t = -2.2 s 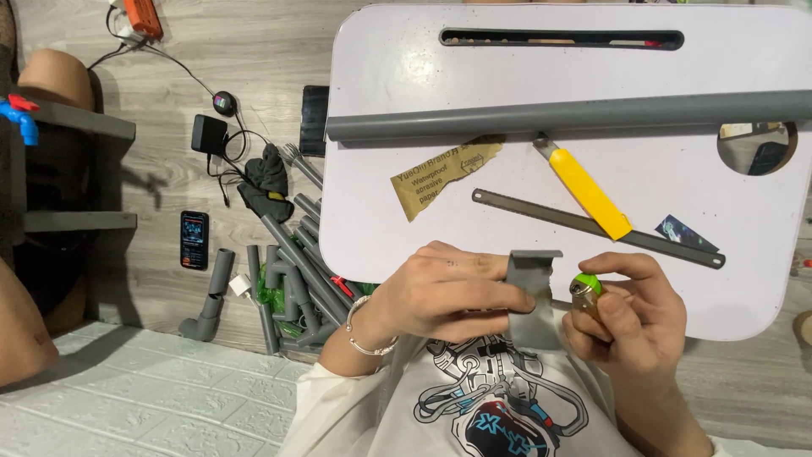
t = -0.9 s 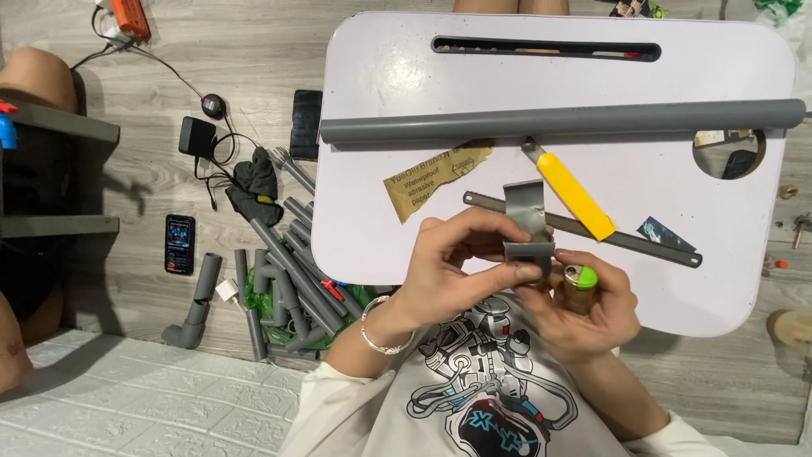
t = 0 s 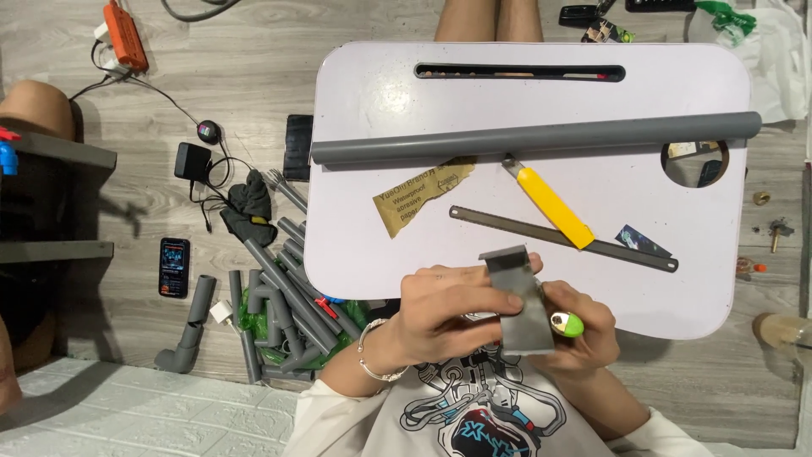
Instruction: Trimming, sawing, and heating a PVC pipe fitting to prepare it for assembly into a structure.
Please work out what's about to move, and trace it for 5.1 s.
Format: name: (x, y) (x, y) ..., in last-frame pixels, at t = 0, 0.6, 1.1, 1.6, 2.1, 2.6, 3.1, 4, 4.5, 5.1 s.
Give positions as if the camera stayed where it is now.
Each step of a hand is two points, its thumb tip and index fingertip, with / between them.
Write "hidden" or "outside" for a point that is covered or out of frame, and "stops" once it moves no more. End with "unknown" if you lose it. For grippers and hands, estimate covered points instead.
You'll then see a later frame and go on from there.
gray split PVC pipe fitting: (519, 301) (519, 329) (519, 335) (524, 329) (504, 323) (502, 318) (504, 296) (511, 272) (509, 295) (506, 290)
green-topped lighter: (566, 325) (568, 345) (573, 345) (572, 339) (552, 346) (550, 343) (548, 310) (559, 284) (553, 303) (549, 299)
left hand: (512, 331)/(514, 307) (512, 353)/(517, 335) (511, 357)/(514, 338) (517, 353)/(518, 337) (496, 350)/(494, 331) (500, 342)/(498, 324) (494, 318)/(492, 305) (500, 301)/(501, 284) (503, 317)/(501, 301) (496, 315)/(495, 300)
right hand: (521, 344)/(562, 295) (532, 338)/(555, 312) (555, 344)/(560, 316) (556, 342)/(559, 308) (515, 338)/(539, 315) (514, 327)/(541, 310) (512, 295)/(534, 275) (507, 295)/(544, 264) (517, 293)/(540, 272) (516, 284)/(536, 270)

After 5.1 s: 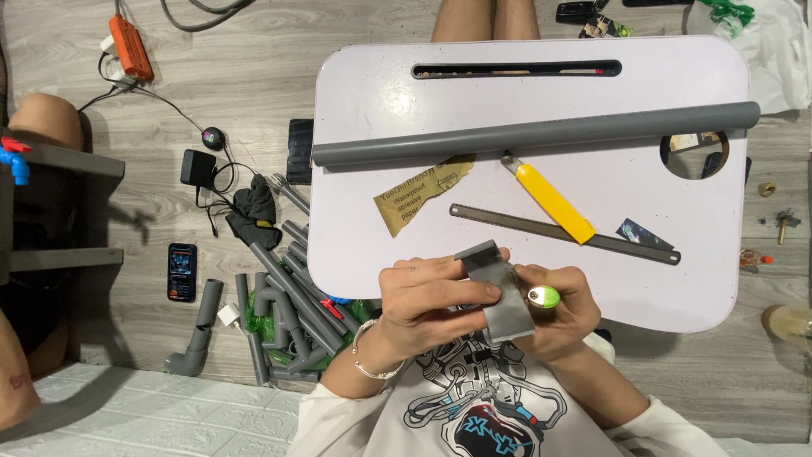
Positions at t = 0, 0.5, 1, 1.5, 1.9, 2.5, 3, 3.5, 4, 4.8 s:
gray split PVC pipe fitting: (500, 291) (497, 295) (487, 317) (498, 300) (514, 297) (492, 278) (496, 282) (478, 287) (480, 291) (510, 278)
green-topped lighter: (543, 298) (540, 300) (554, 294) (539, 274) (539, 268) (533, 268) (551, 279) (547, 316) (549, 318) (554, 266)
left hand: (489, 315)/(487, 301) (488, 316)/(485, 302) (481, 328)/(481, 317) (502, 312)/(507, 314) (479, 311)/(485, 301) (493, 284)/(488, 250) (502, 288)/(500, 255) (479, 289)/(503, 249) (485, 289)/(506, 256) (503, 285)/(501, 236)
right hand: (511, 284)/(530, 269) (500, 289)/(523, 272) (558, 311)/(549, 263) (516, 322)/(502, 288) (508, 306)/(506, 288) (499, 300)/(501, 283) (509, 281)/(512, 271) (495, 307)/(505, 261) (504, 288)/(500, 255) (526, 285)/(515, 258)

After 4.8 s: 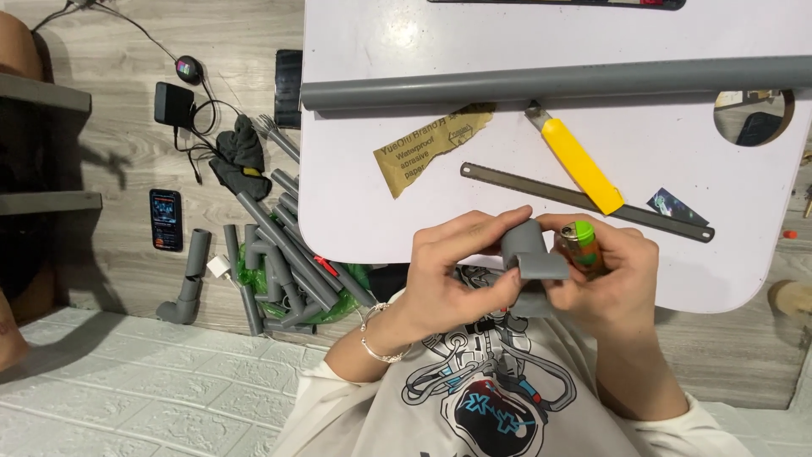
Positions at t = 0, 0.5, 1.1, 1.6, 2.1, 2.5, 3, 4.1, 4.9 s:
gray split PVC pipe fitting: (532, 260) (527, 259) (516, 255) (500, 246) (514, 245) (510, 245) (507, 245) (509, 244) (517, 326)
green-topped lighter: (581, 246) (580, 245) (576, 250) (563, 279) (568, 270) (566, 272) (566, 270) (566, 267) (655, 147)
left hand: (525, 270)/(527, 215) (520, 269)/(522, 211) (517, 267)/(518, 209) (498, 264)/(500, 198) (508, 263)/(494, 209) (506, 260)/(493, 205) (505, 258)/(491, 199) (505, 261)/(490, 207) (513, 338)/(540, 267)
right hand: (546, 265)/(537, 236) (533, 274)/(539, 235) (532, 271)/(528, 228) (567, 289)/(555, 248) (567, 270)/(559, 242) (561, 274)/(552, 244) (565, 270)/(551, 241) (565, 269)/(550, 242) (646, 163)/(670, 133)

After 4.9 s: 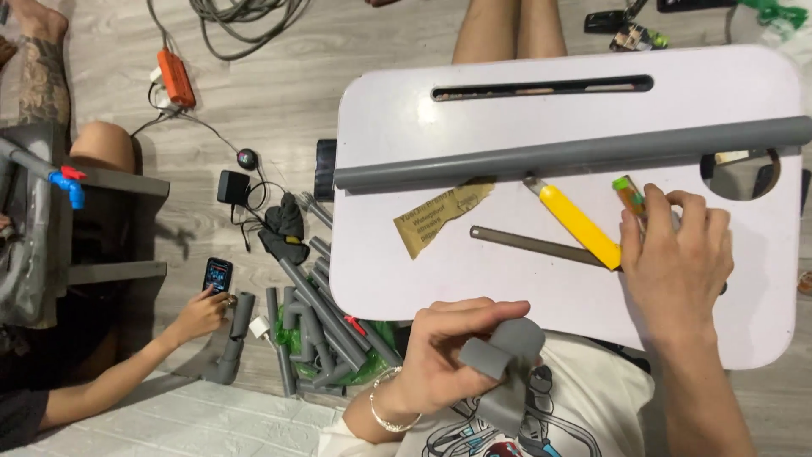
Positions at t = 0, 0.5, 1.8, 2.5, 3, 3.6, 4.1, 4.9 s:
gray split PVC pipe fitting: (505, 366) (433, 276) (465, 315) (466, 314) (470, 312) (477, 317) stops
hacksaw blade: (594, 259) (586, 254) (590, 342) (588, 342) (585, 340) (581, 336) (579, 336) (604, 339)
left hand: (500, 377)/(525, 311) (427, 278)/(444, 262) (456, 320)/(483, 282) (456, 319)/(477, 298) (460, 317)/(485, 294) (472, 318)/(492, 281) (471, 319)/(489, 275) (475, 323)/(485, 273)
right hand: (632, 214)/(649, 188) (535, 250)/(541, 237) (545, 335)/(527, 323) (549, 331)/(531, 325) (545, 330)/(527, 323) (537, 324)/(530, 320) (541, 323)/(524, 319) (558, 322)/(541, 313)

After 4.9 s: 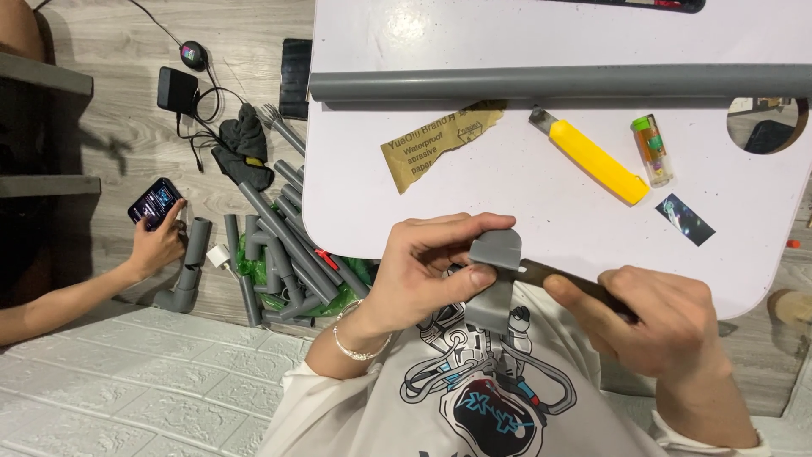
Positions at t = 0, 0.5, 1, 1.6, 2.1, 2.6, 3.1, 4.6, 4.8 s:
gray split PVC pipe fitting: (495, 272) (498, 266) (497, 281) (490, 276) (489, 277) (483, 275) (487, 270) (434, 219) (441, 220)
hacksaw blade: (612, 298) (599, 285) (603, 300) (597, 296) (601, 300) (614, 301) (616, 301) (600, 237) (592, 230)
left hand: (491, 279)/(506, 224) (495, 274)/(508, 221) (495, 286)/(518, 240) (490, 283)/(510, 234) (487, 284)/(514, 242) (486, 284)/(507, 235) (487, 277)/(504, 226) (441, 222)/(443, 183) (448, 227)/(446, 179)
right hand: (566, 279)/(552, 270) (567, 275)/(556, 269) (563, 285)/(550, 285) (552, 278)/(562, 278) (554, 285)/(561, 291) (550, 292)/(596, 311) (559, 289)/(600, 304) (530, 202)/(527, 171) (627, 149)/(649, 121)

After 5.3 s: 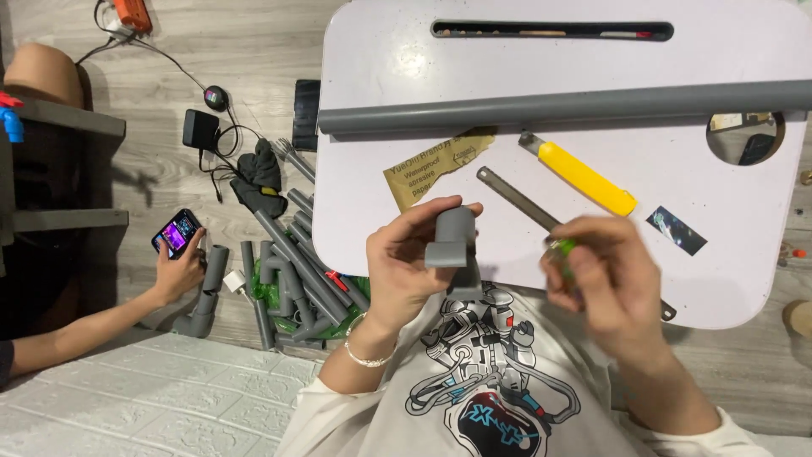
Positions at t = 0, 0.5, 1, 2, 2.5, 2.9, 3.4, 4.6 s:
gray split PVC pipe fitting: (455, 250) (476, 254) (481, 253) (481, 249) (483, 251) (446, 242) (437, 248) (457, 270)
green-topped lighter: (562, 258) (531, 274) (528, 271) (534, 270) (536, 269) (653, 185) stops
hacksaw blade: (571, 239) (571, 239) (571, 239) (571, 239) (571, 239) (571, 239) (576, 243) (562, 289)
left hand: (469, 281)/(456, 202) (494, 281)/(469, 207) (500, 263)/(471, 205) (503, 259)/(472, 201) (502, 259)/(473, 202) (454, 259)/(437, 198) (442, 263)/(439, 210) (455, 282)/(469, 226)
right hand: (571, 255)/(559, 231) (545, 256)/(528, 253) (544, 243)/(518, 252) (553, 232)/(519, 246) (556, 229)/(520, 242) (640, 178)/(656, 153) (529, 217)/(548, 190) (517, 290)/(497, 260)

